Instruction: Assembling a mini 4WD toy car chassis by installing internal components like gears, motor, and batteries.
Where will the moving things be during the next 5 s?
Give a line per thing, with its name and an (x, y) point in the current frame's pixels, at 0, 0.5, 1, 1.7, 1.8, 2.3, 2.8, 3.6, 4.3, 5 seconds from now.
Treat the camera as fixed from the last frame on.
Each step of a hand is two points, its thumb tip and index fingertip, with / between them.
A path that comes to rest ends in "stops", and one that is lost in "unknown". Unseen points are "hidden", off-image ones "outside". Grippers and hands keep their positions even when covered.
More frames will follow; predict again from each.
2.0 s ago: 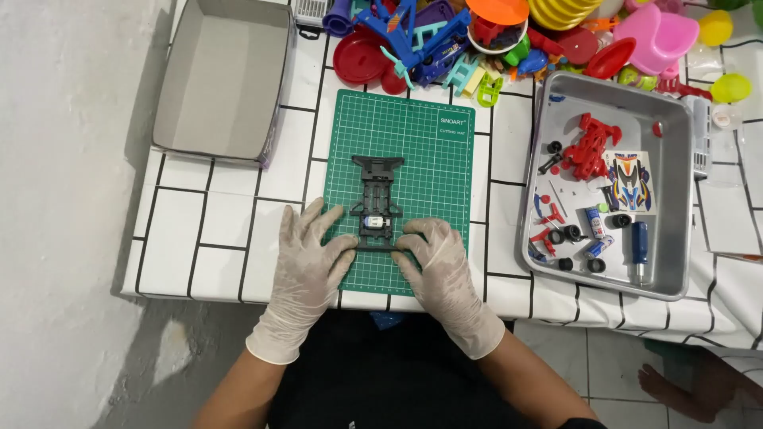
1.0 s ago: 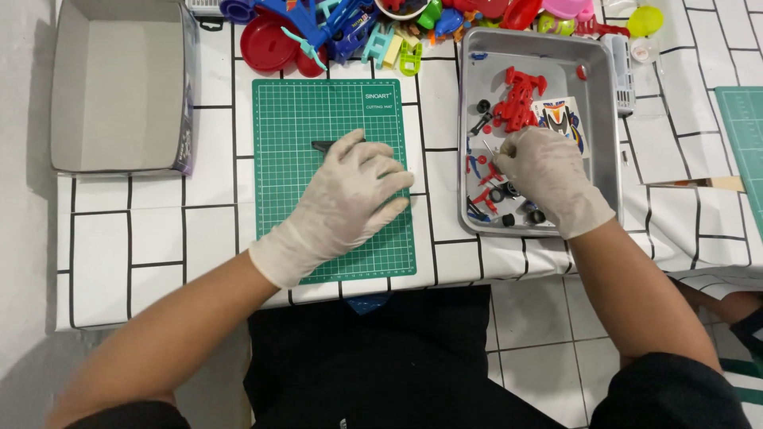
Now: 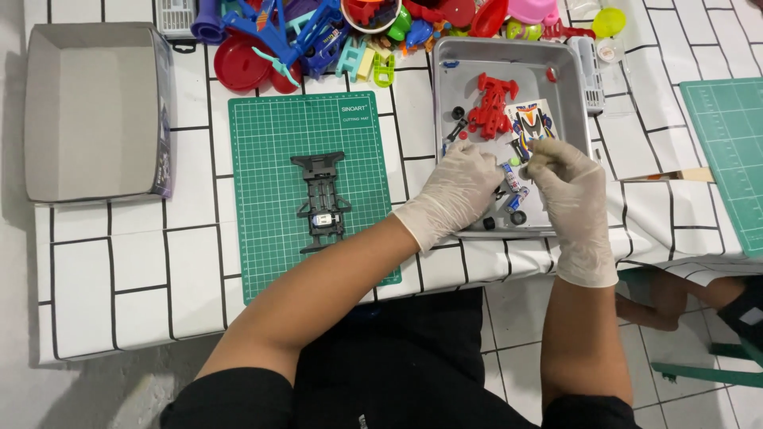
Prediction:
black toy wheel: (410, 180) (351, 172) (326, 220) (328, 224) (328, 223) (329, 227) (326, 240) (263, 190) (296, 187) (296, 187)
black toy wheel: (489, 223) (489, 223) (489, 223) (489, 223) (489, 223) (489, 223) (489, 223) (489, 223) (489, 223) (474, 198)
black rubber tire: (472, 198) (472, 198) (472, 198) (472, 198) (472, 198) (472, 198) (472, 198) (483, 197) (505, 189) (534, 187)
thin metal axle: (525, 149) (405, 199) (341, 224) (339, 228) (339, 227) (337, 227) (351, 235) (278, 171) hidden hidden
left hand: (487, 191)/(489, 181) (356, 180)/(360, 149) (331, 227)/(336, 195) (332, 234)/(335, 201) (333, 235)/(334, 199) (337, 241)/(334, 210) (335, 252)/(330, 226) (274, 191)/(268, 176) (472, 216)/(469, 204) (483, 221)/(487, 224)
right hand: (525, 165)/(528, 145) (409, 206)/(400, 195) (355, 226)/(352, 222) (353, 229)/(353, 227) (353, 228)/(352, 224) (351, 230)/(349, 228) (353, 250)/(350, 218) (478, 205)/(469, 185) (490, 203)/(491, 180) (526, 195)/(534, 176)

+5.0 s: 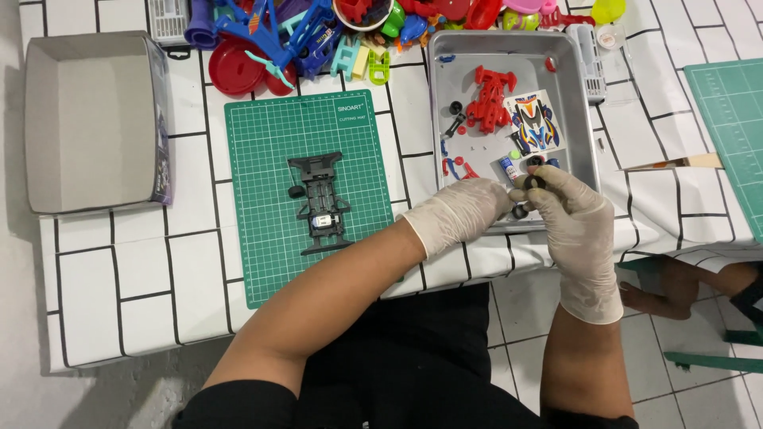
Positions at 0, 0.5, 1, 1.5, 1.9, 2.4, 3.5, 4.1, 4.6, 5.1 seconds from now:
black toy wheel: (470, 194) (454, 170) (394, 224) (389, 232) (389, 232) (389, 242) (359, 253) (270, 183) (282, 191) (279, 188)
black rubber tire: (533, 181) (536, 181) (405, 225) (399, 233) (390, 234) (384, 244) (356, 255) hidden hidden hidden
left hand: (484, 216)/(488, 219) (449, 175)/(469, 150) (401, 235)/(396, 202) (397, 241)/(394, 219) (397, 235)/(388, 214) (390, 255)/(374, 212) (360, 259)/(353, 240) (279, 189)/(274, 179) (288, 198)/(285, 181) (282, 197)/(280, 181)
right hand: (525, 189)/(532, 169) (532, 190)/(541, 167) (401, 237)/(412, 211) (395, 240)/(407, 213) (391, 243)/(402, 215) (384, 254)/(387, 222) (359, 267)/(364, 234) (375, 256)/(373, 237) (460, 236)/(457, 218) (543, 177)/(543, 155)

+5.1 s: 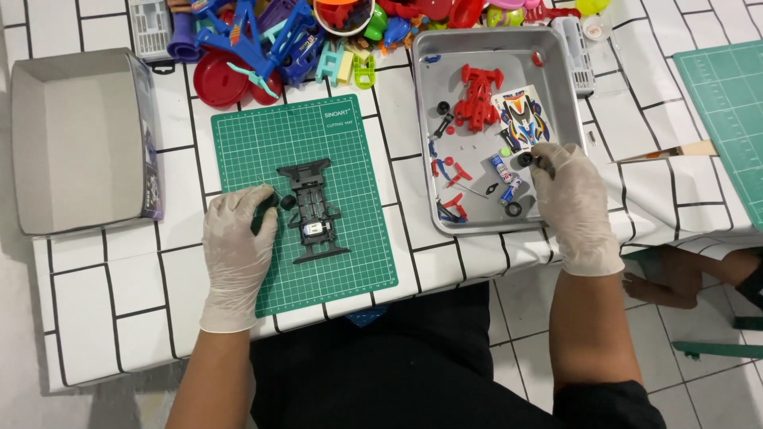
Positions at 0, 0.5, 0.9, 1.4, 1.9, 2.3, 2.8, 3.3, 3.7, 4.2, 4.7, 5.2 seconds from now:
black toy wheel: (269, 200) (256, 195) (335, 212) (326, 215) (291, 211) (294, 210) (331, 250) (330, 259) (335, 263) (337, 263) (334, 271) (244, 166)
black toy wheel: (526, 158) (502, 169) (421, 212) (374, 229) (346, 208) stops
thin metal axle: (472, 191) (472, 191) (472, 191) (472, 191) (439, 209) (407, 227) (357, 256) (347, 259) (350, 263) (351, 262) (355, 263) (272, 150)
left hand: (273, 209)/(270, 193) (264, 203)/(255, 185) (344, 222)/(331, 192) (330, 222)/(322, 194) (301, 222)/(288, 194) (292, 218)/(291, 188) (326, 255)/(341, 224) (329, 268)/(342, 236) (340, 275)/(349, 246) (344, 273)/(347, 244) (346, 282)/(345, 253) (258, 172)/(249, 147)
right hand: (536, 175)/(534, 154) (499, 185)/(503, 157) (416, 226)/(416, 197) (380, 238)/(370, 216) (421, 190)/(415, 180) (469, 191)/(473, 188) (368, 257)/(357, 255) (359, 260)/(352, 259) (360, 263)/(359, 265) (359, 266)/(352, 262) (373, 259)/(364, 251) (353, 223)/(343, 191)

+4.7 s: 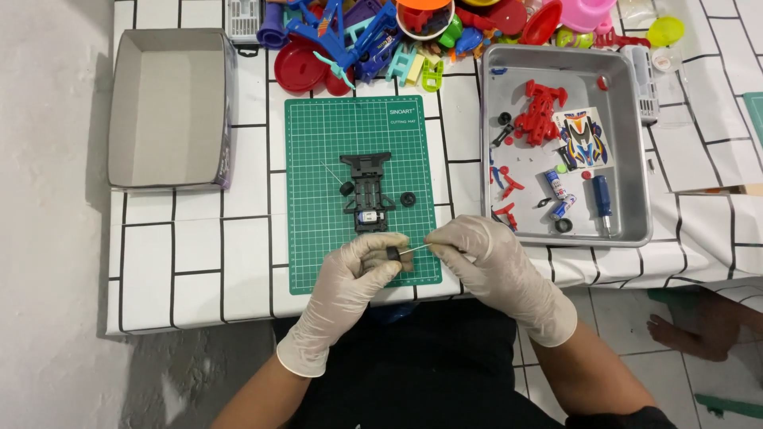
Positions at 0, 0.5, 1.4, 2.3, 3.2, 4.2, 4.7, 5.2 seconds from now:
black toy car chassis: (367, 199) (367, 199) (367, 199) (367, 199) (371, 199) (364, 219) (371, 214) (373, 213)
black toy wheel: (347, 188) (347, 188) hidden (342, 188) (397, 272) (415, 195) (417, 258) (414, 249)
black toy wheel: (393, 254) (318, 145) (343, 133) (349, 138) stops
black toy wheel: (408, 199) (407, 199) (404, 163) stops
thin metal axle: (334, 175) (334, 175) hidden hidden (392, 252) (403, 175) (407, 238) (400, 228)
thin metal axle: (414, 249) (346, 134) hidden hidden hidden hidden hidden hidden
left hand: (406, 265)/(406, 238) (329, 153)/(326, 129) (353, 142)/(349, 129) (352, 188)/(345, 183) (363, 169)/(382, 159) (364, 241)/(332, 189) (382, 239)/(369, 187) (382, 240)/(369, 188)
right hand: (431, 249)/(424, 239) (406, 214)/(402, 183) (403, 175)/(405, 162) (402, 185)/(394, 171) (391, 278)/(393, 268) (411, 202)/(411, 186) (413, 266)/(412, 248) (410, 257)/(407, 245)

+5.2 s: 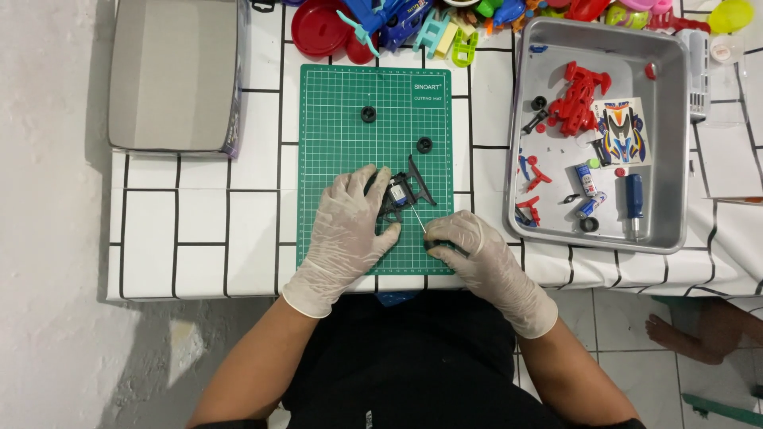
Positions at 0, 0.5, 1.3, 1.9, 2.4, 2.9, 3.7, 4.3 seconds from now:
black toy car chassis: (387, 199) (388, 199) (386, 200) (391, 201) (389, 202) (411, 209) (392, 208) (393, 204)
black toy wheel: (430, 243) (421, 229) (415, 221) (422, 221) stops
thin metal axle: (418, 220) (411, 206) (408, 199) (415, 206) stops
small lime green gear: (594, 162) (594, 162) (594, 162) (594, 162) (597, 160) (448, 202) (398, 179) (402, 178)
left hand: (395, 229)/(386, 172) (392, 230)/(386, 172) (392, 229)/(387, 173) (385, 191)/(384, 160) (390, 185)/(390, 160) (416, 197)/(428, 184) (397, 180)/(397, 178) (400, 179)/(398, 182)
right hand: (424, 250)/(422, 238) (417, 233)/(413, 224) (415, 226)/(410, 212) (620, 175)/(613, 160) (594, 170)/(598, 162) (447, 212)/(449, 188) (418, 237)/(420, 213) (418, 226)/(425, 215)

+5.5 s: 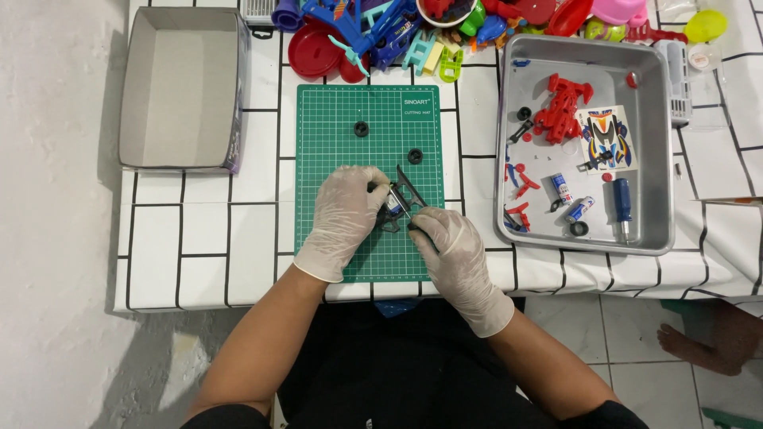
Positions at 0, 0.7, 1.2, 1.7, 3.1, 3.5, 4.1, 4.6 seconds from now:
black toy car chassis: (383, 213) (379, 216) (379, 217) (380, 212) (411, 238) (412, 243) (409, 250) (421, 256)
black toy wheel: (414, 225) (416, 221) (418, 215) (421, 212) (456, 211) (456, 216) (458, 226) (474, 232)
thin metal axle: (402, 206) (402, 204) (401, 201) (403, 197) (434, 211) (436, 216) (436, 224) (457, 232)
small lime green gear: (390, 186) (389, 183) (387, 184) (386, 180) (400, 212) (404, 220) (407, 230) (410, 238)
left hand: (388, 189)/(389, 189) (386, 185)/(391, 181) (386, 186)/(389, 178) (385, 182)/(387, 173) (398, 218)/(391, 194) (403, 224)/(394, 201) (402, 229)/(396, 204) (412, 241)/(405, 215)
right hand: (411, 229)/(413, 220) (414, 226)/(418, 214) (417, 221)/(418, 206) (415, 218)/(420, 201) (451, 224)/(460, 205) (451, 227)/(458, 207) (456, 236)/(459, 208) (463, 243)/(475, 214)

